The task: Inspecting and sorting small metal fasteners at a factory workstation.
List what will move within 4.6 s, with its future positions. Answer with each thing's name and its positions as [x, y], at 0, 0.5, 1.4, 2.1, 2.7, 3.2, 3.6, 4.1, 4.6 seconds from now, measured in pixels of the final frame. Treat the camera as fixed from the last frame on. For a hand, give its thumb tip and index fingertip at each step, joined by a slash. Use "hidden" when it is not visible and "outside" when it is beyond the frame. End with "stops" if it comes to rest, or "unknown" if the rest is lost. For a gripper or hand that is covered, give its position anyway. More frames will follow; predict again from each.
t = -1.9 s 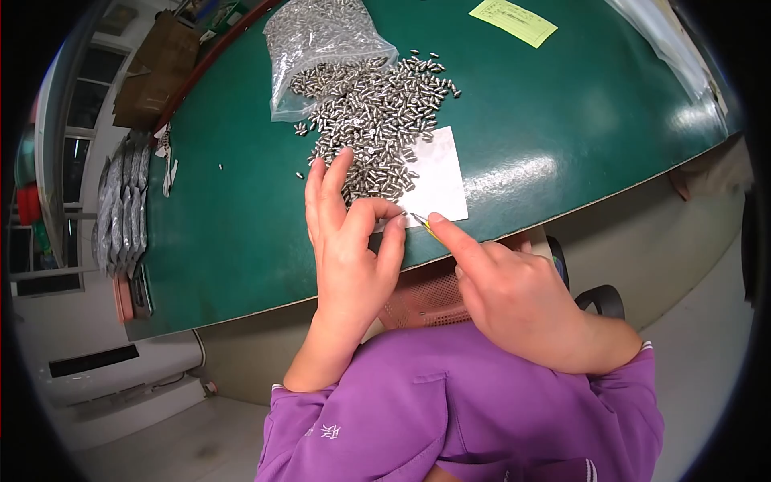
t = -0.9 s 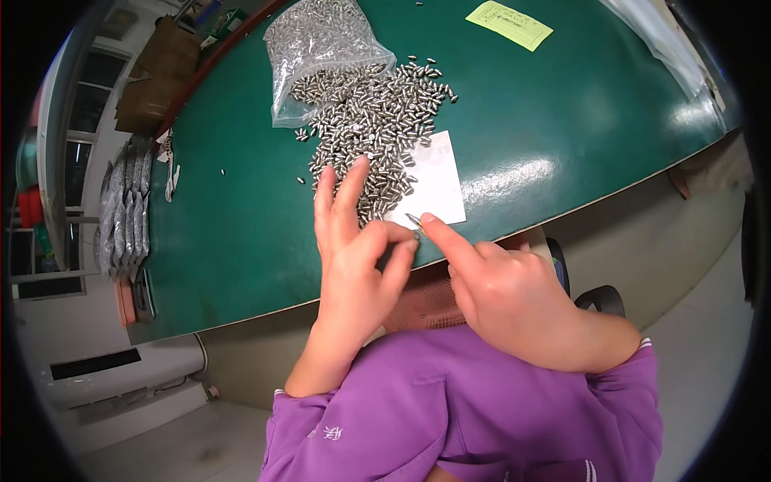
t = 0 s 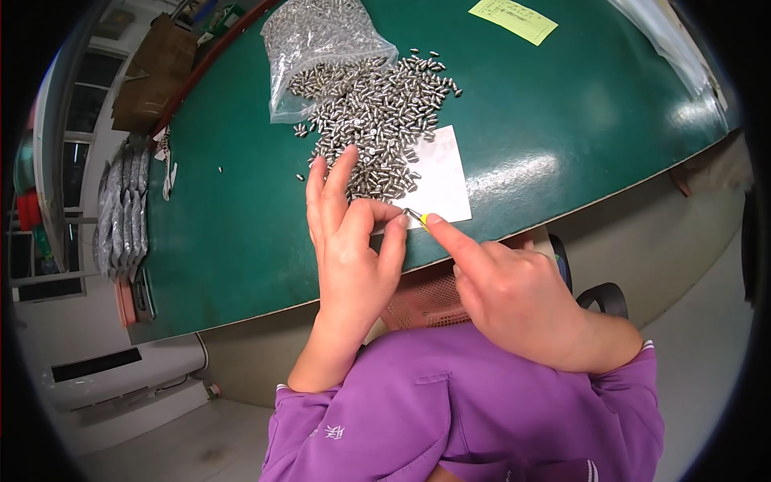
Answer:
small metal fastener: hidden hidden [404, 211] [389, 207] [399, 217] [404, 218] [405, 218] hidden hidden
small metal fastener: hidden hidden hidden hidden hidden hidden hidden [387, 210] [402, 216]
left hand: [395, 217]/[387, 217] [393, 219]/[387, 220] [397, 222]/[389, 213] [383, 214]/[390, 198] [392, 222]/[386, 214] [391, 222]/[385, 221] [394, 222]/[389, 223] [383, 217]/[375, 208] [389, 221]/[384, 218]

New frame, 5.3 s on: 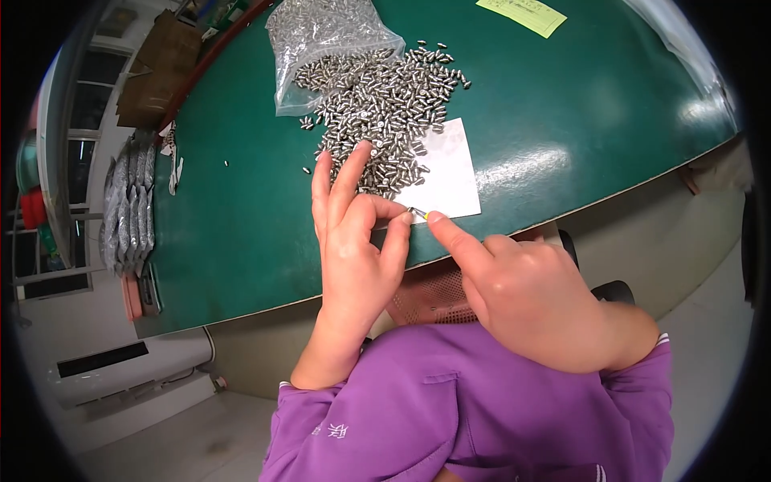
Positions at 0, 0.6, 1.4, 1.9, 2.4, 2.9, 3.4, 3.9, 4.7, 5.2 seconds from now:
yellow utility knife: [430, 218] [441, 222] [442, 222] [443, 221] [444, 221] [434, 225] [427, 224] [428, 222] [455, 220] [450, 212]
left hand: [399, 217]/[391, 217] [389, 201]/[388, 192] [397, 211]/[391, 200] [393, 216]/[387, 203] [390, 211]/[383, 200] [391, 218]/[390, 213] [391, 217]/[387, 217] [394, 217]/[389, 216] [403, 225]/[398, 212] [396, 204]/[393, 191]
right hand: [482, 272]/[442, 223] [491, 267]/[454, 218] [492, 265]/[454, 218] [491, 266]/[455, 217] [492, 265]/[454, 218] [485, 269]/[447, 224] [474, 275]/[436, 223] [470, 275]/[438, 221] [492, 269]/[466, 210] [498, 266]/[460, 208]

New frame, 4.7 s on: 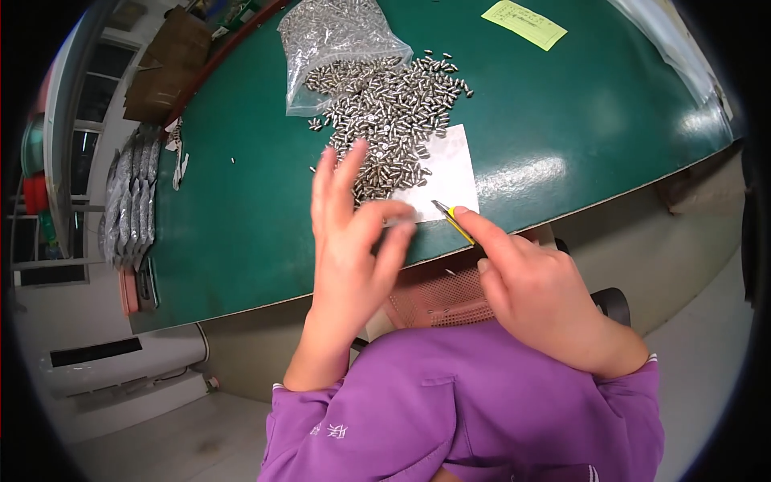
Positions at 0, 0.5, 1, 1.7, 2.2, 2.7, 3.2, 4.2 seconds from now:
yellow utility knife: [454, 219] [449, 213] [438, 218] [431, 219] [450, 214] [445, 214] [436, 220] [436, 222]
small metal fastener: hidden [398, 196] [408, 211] [412, 212] hidden hidden hidden hidden
small metal fastener: hidden hidden hidden hidden hidden [405, 207] [408, 211] [425, 234]
left hand: [404, 224]/[400, 211] [397, 204]/[395, 191] [401, 218]/[395, 212] [400, 217]/[395, 218] [405, 199]/[395, 192] [405, 214]/[396, 201] [395, 216]/[395, 210] [411, 238]/[405, 232]
right hand: [488, 268]/[465, 210] [494, 266]/[459, 208] [487, 271]/[449, 216] [485, 275]/[439, 217] [484, 266]/[462, 207] [490, 267]/[455, 211] [484, 272]/[446, 217] [485, 271]/[446, 216]

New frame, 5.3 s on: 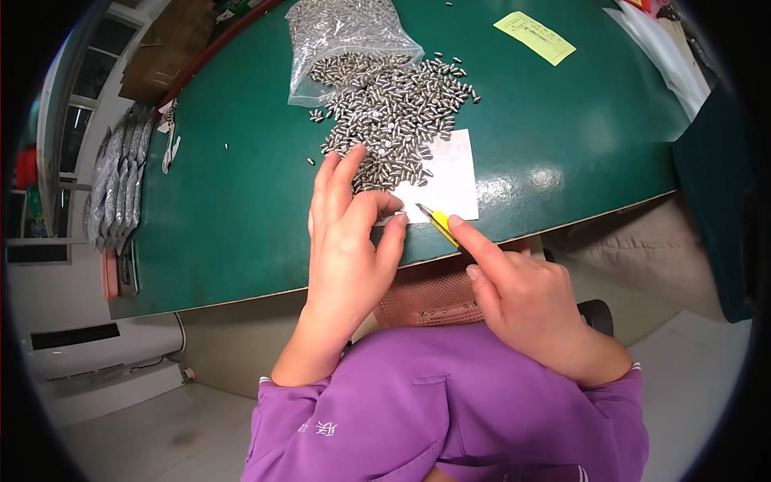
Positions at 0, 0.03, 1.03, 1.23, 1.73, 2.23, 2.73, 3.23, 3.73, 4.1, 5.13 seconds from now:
yellow utility knife: [442, 223] [442, 223] [432, 228] [429, 225] [440, 225] [435, 224] [450, 222] [461, 220] [448, 221] [442, 222] [440, 218]
small metal fastener: [400, 213] [400, 213] [406, 213] [405, 212] [406, 211] [408, 210] [430, 255] hidden hidden hidden hidden
small metal fastener: hidden hidden hidden hidden hidden hidden hidden [428, 208] [414, 205] [414, 201] [439, 243]
left hand: [393, 216]/[388, 207] [392, 217]/[388, 208] [393, 219]/[388, 221] [393, 218]/[388, 221] [396, 219]/[391, 219] [398, 216]/[391, 218] [403, 242]/[406, 231] [415, 210]/[412, 203] [400, 209]/[399, 202] [403, 203]/[400, 197] [394, 224]/[385, 214]
right hand: [481, 273]/[457, 223] [477, 273]/[456, 222] [476, 279]/[447, 228] [478, 278]/[442, 229] [481, 276]/[455, 223] [475, 277]/[448, 224] [485, 272]/[463, 220] [491, 269]/[477, 215] [481, 270]/[465, 219] [484, 275]/[458, 221] [481, 269]/[454, 217]

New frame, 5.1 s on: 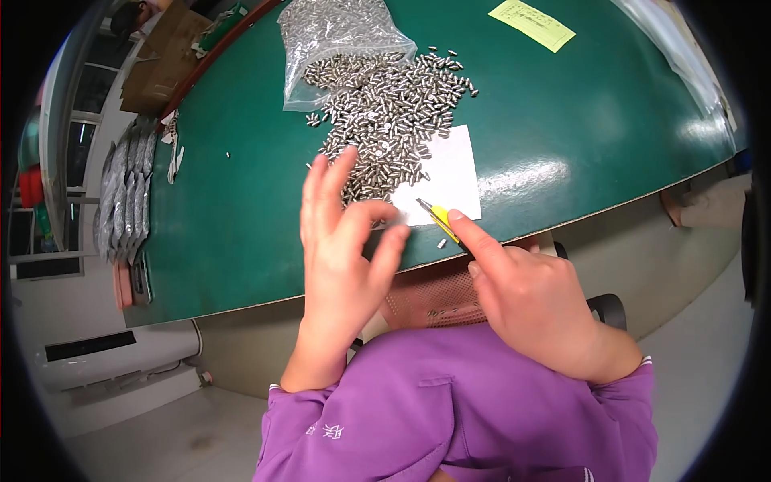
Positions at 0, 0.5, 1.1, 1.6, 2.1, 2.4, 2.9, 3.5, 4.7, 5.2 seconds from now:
yellow utility knife: [442, 218] [437, 220] [434, 222] [431, 225] [426, 220] [435, 223] stops
small metal fastener: hidden [405, 207] [401, 211] [403, 210] [404, 210] [429, 244] hidden hidden hidden hidden
left hand: [397, 225]/[387, 216] [392, 211]/[389, 202] [393, 214]/[387, 211] [392, 216]/[387, 214] [393, 215]/[389, 215] [403, 237]/[397, 228] [384, 216]/[388, 209] [389, 216]/[385, 212] [379, 219]/[371, 209] [380, 221]/[375, 215]
right hand: [486, 268]/[456, 217] [481, 271]/[451, 218] [480, 273]/[449, 220] [475, 278]/[445, 225] [480, 272]/[440, 221] [481, 272]/[448, 219] [481, 271]/[447, 219] [476, 275]/[446, 222] stops

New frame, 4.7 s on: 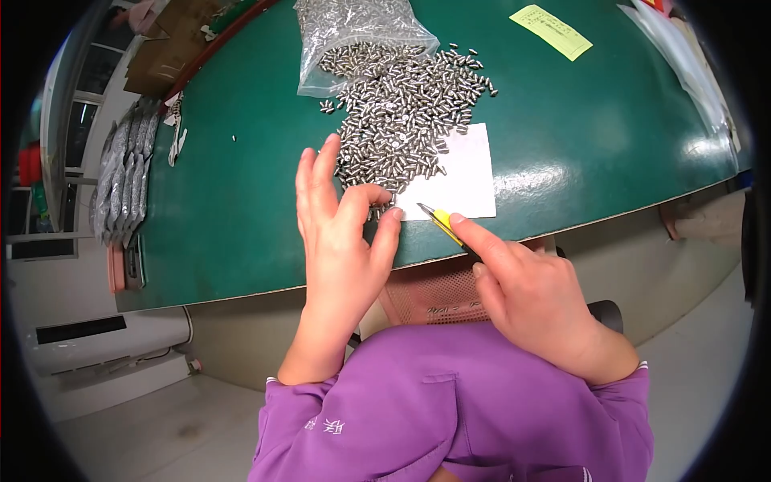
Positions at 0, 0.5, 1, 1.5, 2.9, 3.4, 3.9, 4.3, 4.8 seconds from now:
small metal fastener: hidden hidden hidden hidden [402, 197] [410, 200] [411, 202] [434, 258] hidden
left hand: [388, 211]/[381, 201] [389, 213]/[385, 207] [395, 212]/[389, 205] [393, 212]/[390, 211] [394, 202]/[389, 196] [397, 206]/[394, 202] [399, 206]/[394, 206] [402, 222]/[399, 212] [399, 199]/[395, 193]
right hand: [490, 272]/[460, 223] [489, 272]/[459, 223] [488, 272]/[458, 221] [483, 275]/[450, 224] [489, 263]/[464, 214] [473, 273]/[454, 218] [485, 266]/[451, 215] stops

